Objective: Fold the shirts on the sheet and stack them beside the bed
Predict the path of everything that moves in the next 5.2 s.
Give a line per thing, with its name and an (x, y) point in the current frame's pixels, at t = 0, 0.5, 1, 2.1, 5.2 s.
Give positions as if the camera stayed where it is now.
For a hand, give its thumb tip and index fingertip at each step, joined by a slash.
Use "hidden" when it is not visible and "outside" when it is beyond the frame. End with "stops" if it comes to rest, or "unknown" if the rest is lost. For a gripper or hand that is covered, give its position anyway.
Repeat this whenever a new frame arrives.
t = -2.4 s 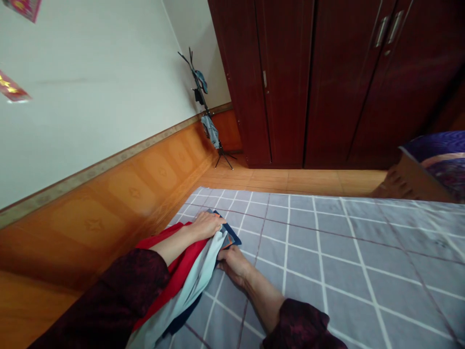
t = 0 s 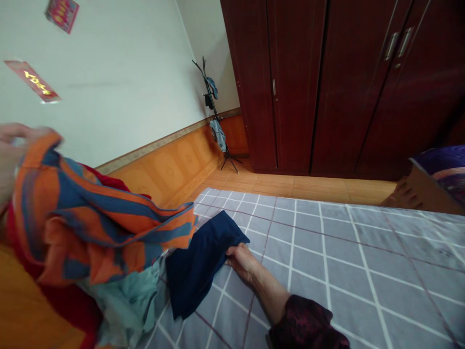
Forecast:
navy polo shirt: (203, 260) (206, 261) (214, 249) (228, 244) hidden
orange and gray striped shirt: hidden hidden (181, 321) (208, 269) hidden
red shirt: hidden hidden (126, 284) (151, 256) hidden
pale blue shirt: hidden hidden (167, 280) (202, 272) hidden
right hand: (227, 256)/(224, 249) (225, 258)/(220, 247) (227, 255)/(227, 227) (230, 255)/(229, 231) (224, 242)/(225, 235)

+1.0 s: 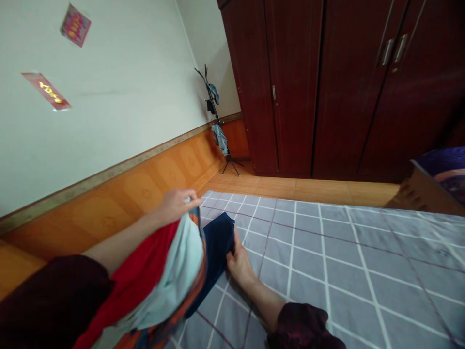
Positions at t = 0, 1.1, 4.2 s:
navy polo shirt: (216, 250) (230, 245) hidden
orange and gray striped shirt: (185, 301) (209, 267) hidden
red shirt: (134, 276) (155, 256) hidden
pale blue shirt: (171, 276) (204, 273) hidden
left hand: (199, 199)/(192, 205) (228, 225)/(231, 224) unknown
right hand: (228, 256)/(228, 228) (231, 256)/(230, 233) (225, 242)/(226, 236)

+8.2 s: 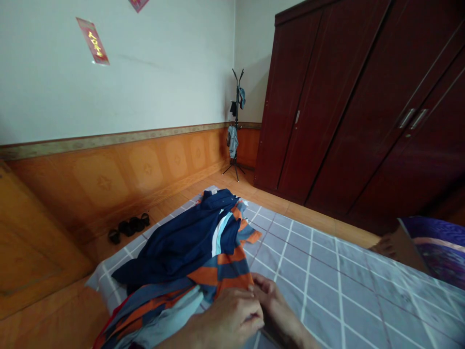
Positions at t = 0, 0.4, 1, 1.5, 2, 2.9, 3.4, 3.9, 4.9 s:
navy polo shirt: (180, 242) (176, 236) (177, 245) (186, 263) (190, 259) (200, 224) (436, 278) (313, 301) (289, 300)
orange and gray striped shirt: (207, 276) (217, 266) (198, 236) stops
left hand: (257, 313)/(260, 322) (208, 224)/(217, 221) (221, 255)/(239, 242) (225, 314)/(230, 254) (193, 284)/(201, 277) unknown
right hand: (249, 287)/(241, 282) (249, 291)/(248, 295) (246, 255)/(239, 256) (240, 283)/(234, 253) (241, 289)/(236, 255) (293, 245)/(292, 237) outside outside outside

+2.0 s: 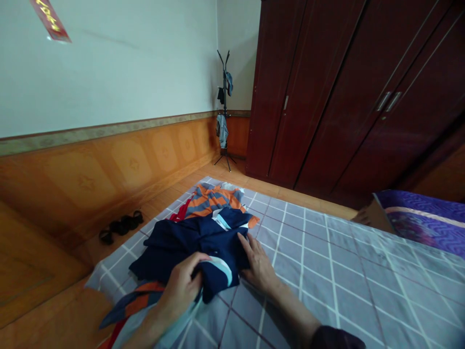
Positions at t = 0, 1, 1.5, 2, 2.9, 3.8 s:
navy polo shirt: (196, 247) (215, 206) (461, 233) (312, 268) (290, 273) (297, 253)
right hand: (246, 269)/(239, 239) (301, 221)/(297, 214) outside outside/(331, 316) outside (350, 321)/(343, 317)

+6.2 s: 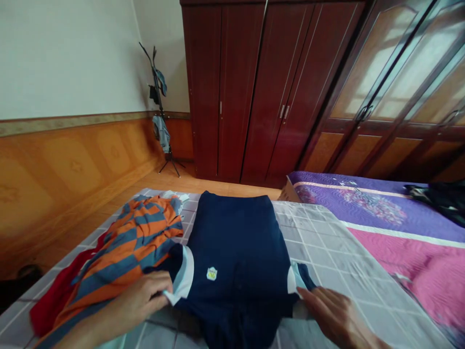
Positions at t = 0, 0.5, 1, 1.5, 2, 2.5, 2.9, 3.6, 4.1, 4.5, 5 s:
navy polo shirt: (238, 262) (237, 266) (237, 252) (239, 254) (239, 254) (234, 281) (233, 282) (232, 277) (230, 278) (228, 280) (221, 288)
left hand: (168, 303)/(164, 313) (181, 289)/(186, 287) (208, 200)/(207, 198) (210, 202)/(211, 195) (184, 267)/(192, 246) outside outside outside outside outside/(308, 341) (257, 302)/(253, 298)
right hand: (317, 301)/(299, 290) (290, 277)/(287, 276) (271, 207)/(274, 207) (268, 205)/(272, 201) (322, 298)/(325, 291) (338, 313)/(343, 330) (338, 313)/(334, 303) (333, 314)/(332, 307) unknown

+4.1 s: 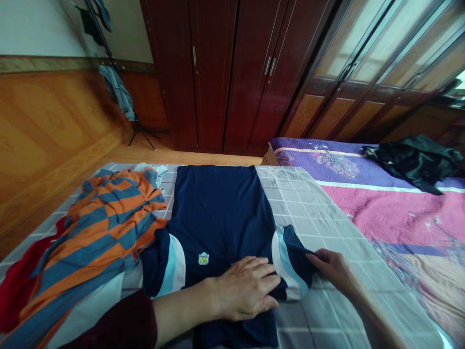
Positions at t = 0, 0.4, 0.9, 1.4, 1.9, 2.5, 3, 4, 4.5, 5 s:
navy polo shirt: (221, 240) (219, 242) (213, 252) (215, 241) (219, 243) (214, 223) (206, 232) (206, 232) (218, 228) (222, 223)
left hand: (279, 311)/(282, 284) (286, 308)/(288, 274) (247, 255)/(243, 251) (243, 227)/(243, 228) (237, 231)/(248, 227) (246, 235)/(257, 228) (249, 237)/(254, 229) (234, 228)/(235, 221) (144, 261)/(146, 263) (127, 269)/(119, 266)

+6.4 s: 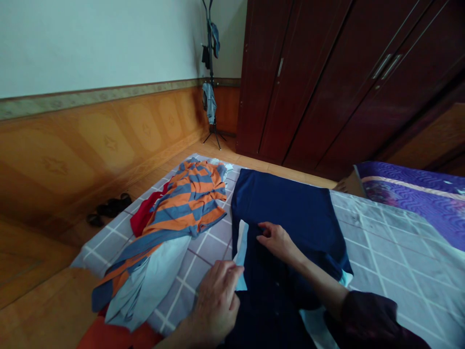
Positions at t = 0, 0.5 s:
left hand: (225, 297)/(244, 275) (233, 226)/(246, 215)

